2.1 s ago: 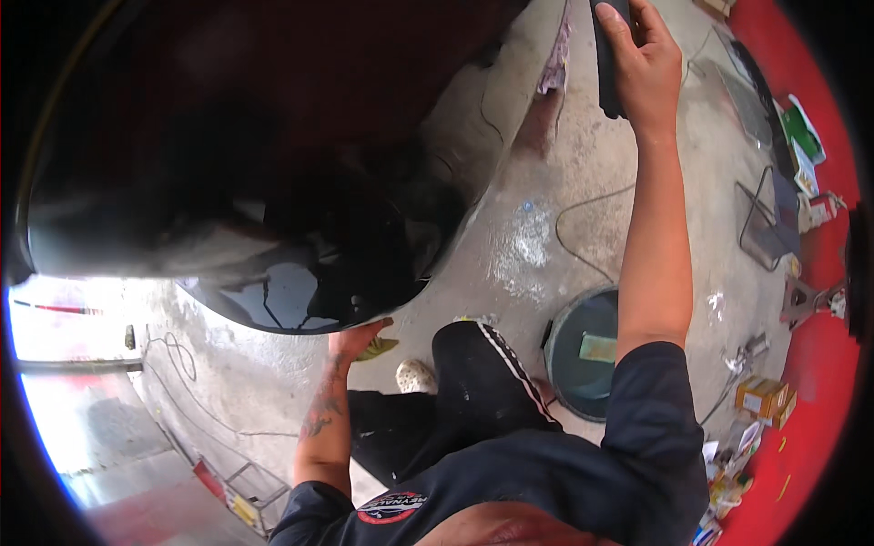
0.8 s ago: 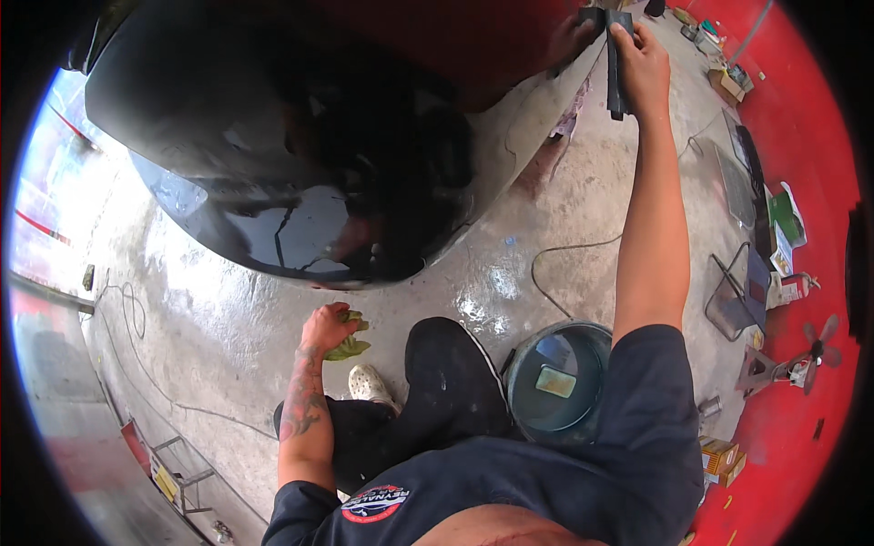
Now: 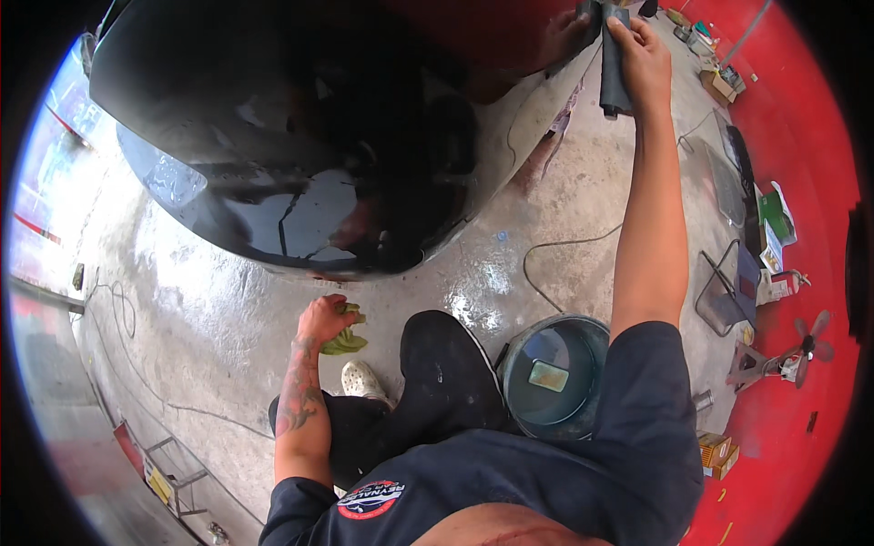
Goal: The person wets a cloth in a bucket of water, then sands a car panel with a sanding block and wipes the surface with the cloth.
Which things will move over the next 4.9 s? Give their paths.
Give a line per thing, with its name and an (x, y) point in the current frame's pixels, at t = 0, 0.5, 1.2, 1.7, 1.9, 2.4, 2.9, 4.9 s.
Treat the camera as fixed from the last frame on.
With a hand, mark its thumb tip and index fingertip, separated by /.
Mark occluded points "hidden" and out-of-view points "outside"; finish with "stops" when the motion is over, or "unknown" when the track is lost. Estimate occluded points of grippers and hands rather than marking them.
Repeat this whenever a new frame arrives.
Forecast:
dark sanding block wrapped in sandpaper: (615, 60) (614, 70) (605, 83) (607, 62) (605, 70) (596, 89) (501, 272) (344, 345)
yellow-green cloth: (343, 334) (343, 336) (341, 338) (340, 336) (341, 341) (341, 337) (391, 316) (332, 368)
green rectangular sponge: (548, 375) (548, 375) (548, 375) (548, 375) (548, 375) (548, 375) (548, 375) (612, 37)
left hand: (356, 313)/(343, 296) (354, 313)/(341, 296) (353, 313)/(339, 296) (353, 315)/(340, 299) (353, 317)/(340, 301) (353, 312)/(340, 296) (387, 283)/(377, 282) (347, 350)/(333, 326)
right hand: (609, 20)/(612, 20) (612, 19)/(612, 18) (603, 32)/(608, 32) (605, 21)/(613, 19) (601, 23)/(607, 22) (597, 47)/(604, 43) (498, 272)/(505, 255) (606, 38)/(608, 1)

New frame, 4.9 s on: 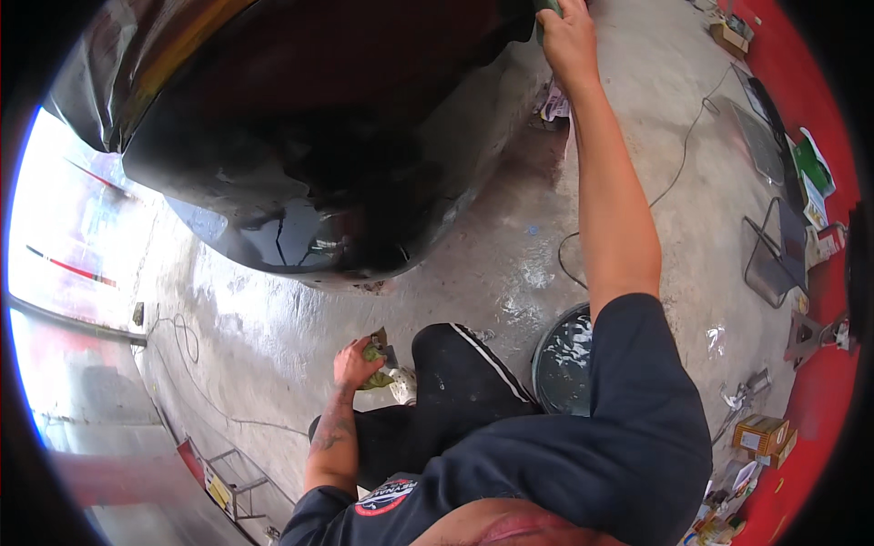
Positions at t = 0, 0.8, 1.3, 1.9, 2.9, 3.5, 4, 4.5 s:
dark sanding block wrapped in sandpaper: (384, 349) (398, 345) (402, 343) (431, 319) hidden hidden hidden hidden
yellow-green cloth: (373, 371) (388, 369) (391, 358) (418, 330) (548, 364) (544, 364) (575, 361) hidden
green rectangular sponge: (546, 8) (579, 29) (282, 268) hidden (609, 358) (587, 366) stops
left hand: (387, 354)/(372, 333) (399, 350)/(387, 327) (401, 343)/(390, 320) (429, 333)/(422, 301) (571, 378)/(571, 359) (544, 384)/(548, 373) (558, 372)/(578, 353) (557, 369)/(573, 349)
right hand: (542, 11)/outside (569, 24)/(566, 5) (322, 274)/(263, 250) (595, 371)/(599, 356) (597, 365)/(611, 349) (567, 381)/(571, 374) (618, 397)/(629, 375) (617, 392)/(633, 368)

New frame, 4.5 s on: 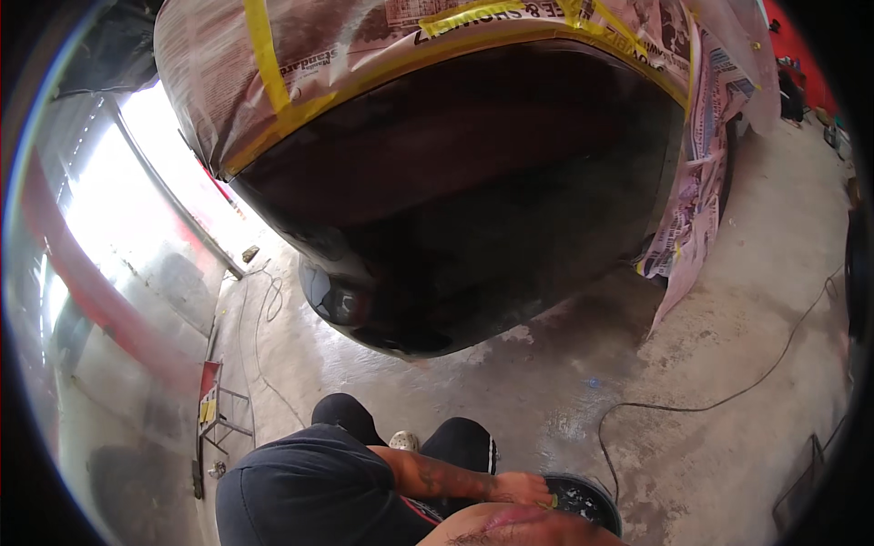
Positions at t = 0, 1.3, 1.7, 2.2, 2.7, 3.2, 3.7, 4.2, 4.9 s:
yellow-green cloth: hidden hidden hidden hidden hidden (552, 517) (478, 436) (264, 211) (297, 270)
left hand: (514, 516)/(539, 509) (512, 522)/(538, 511) (517, 518)/(540, 508) (525, 519)/(546, 508) (532, 519)/(553, 507) (539, 522)/(559, 512) (468, 455)/(483, 420) (282, 218)/(243, 196) (312, 274)/(255, 182)

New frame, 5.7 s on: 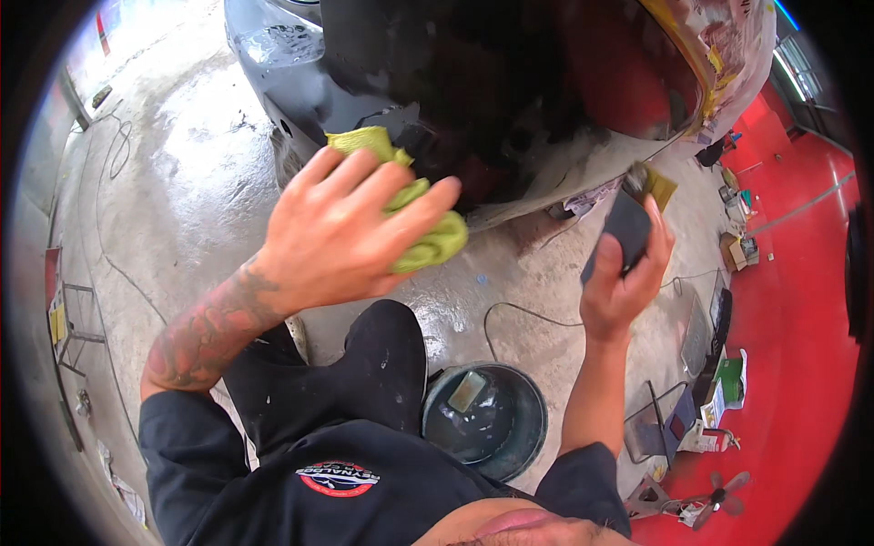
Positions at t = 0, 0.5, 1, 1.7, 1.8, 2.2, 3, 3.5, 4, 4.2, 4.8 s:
dark sanding block wrapped in sandpaper: (624, 229) (594, 149) (593, 127) (575, 101) (583, 147) (586, 133) (570, 141) (572, 123) (564, 100) (556, 49) (611, 213)
yellow-green cloth: (410, 212) (334, 279) (336, 281) (323, 284) (318, 285) (317, 290) (312, 293) (313, 295) (312, 296) (313, 298) (305, 300)
left hand: (404, 249)/(453, 181) (330, 287)/(334, 265) (331, 288)/(333, 268) (324, 286)/(327, 267) (321, 288)/(324, 268) (321, 291)/(322, 270) (320, 294)/(319, 273) (320, 294)/(320, 272) (319, 298)/(320, 275) (325, 297)/(326, 276) (316, 296)/(316, 275)
right hand: (612, 227)/(664, 197) (583, 154)/(583, 119) (589, 134)/(583, 96) (593, 127)/(567, 93) (590, 154)/(571, 124) (599, 143)/(574, 111) (566, 154)/(558, 111) (561, 135)/(558, 90) (555, 113)/(555, 68) (551, 74)/(551, 19) (595, 209)/(630, 183)

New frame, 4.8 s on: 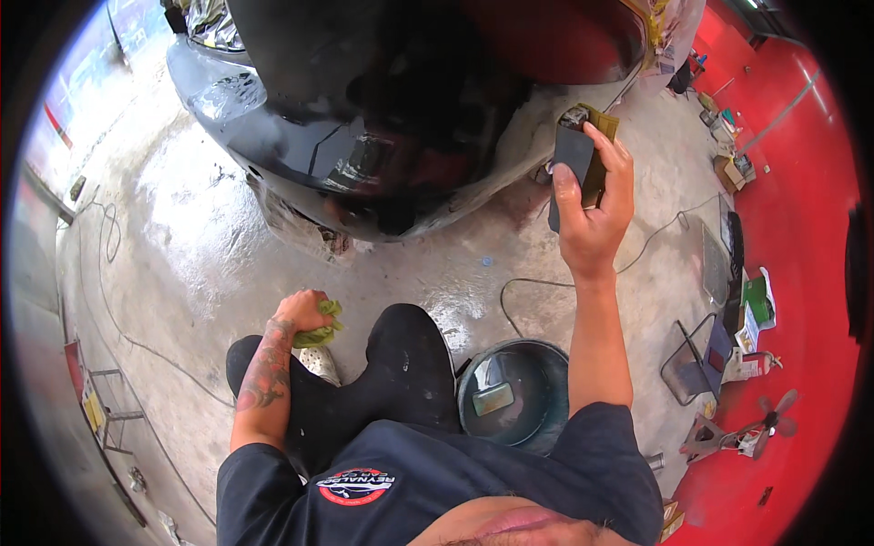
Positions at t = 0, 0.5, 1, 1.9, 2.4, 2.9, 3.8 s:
dark sanding block wrapped in sandpaper: (578, 164) (525, 131) (506, 106) (542, 281) (533, 310) (525, 333) (481, 96)
yellow-green cloth: (321, 325) (322, 326) (323, 324) (320, 328) (287, 304) (131, 376) (63, 316)
left hand: (330, 319)/(326, 299) (332, 321)/(326, 301) (331, 321)/(326, 300) (331, 322)/(327, 303) (300, 300)/(293, 282) (144, 360)/(145, 354) (76, 291)/(85, 290)
right hand: (561, 164)/(587, 130) (505, 137)/(523, 98) (482, 108)/(479, 65) (543, 269)/(545, 230) (475, 406)/(481, 406) (547, 300)/(556, 307) (495, 68)/(538, 102)

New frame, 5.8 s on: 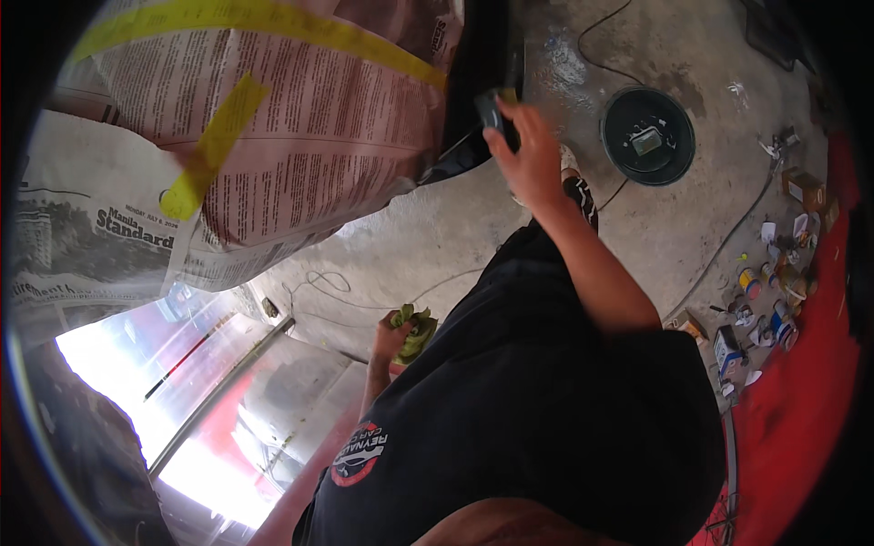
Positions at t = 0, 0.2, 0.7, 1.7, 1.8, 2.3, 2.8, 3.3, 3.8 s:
dark sanding block wrapped in sandpaper: (498, 120) (499, 93) (499, 57) (502, 70) (501, 30) (609, 66) (618, 107) (504, 17) outside
yellow-green cloth: (414, 332) (414, 330) (417, 329) (418, 305) (432, 285) (459, 63) outside (485, 173) (442, 319)
left hand: (410, 319)/(409, 311) (411, 316)/(410, 310) (414, 317)/(412, 310) (422, 292)/(416, 281) (436, 280)/(429, 265) (512, 60)/(505, 54) outside (502, 188)/(502, 181) (448, 312)/(437, 303)
right hand: (489, 122)/(495, 94) (492, 99)/(499, 72) (490, 70)/(499, 44) (495, 77)/(502, 49) (495, 41)/(501, 15) (600, 62)/(608, 47) (614, 103)/(623, 89) (499, 25)/(506, 1) outside

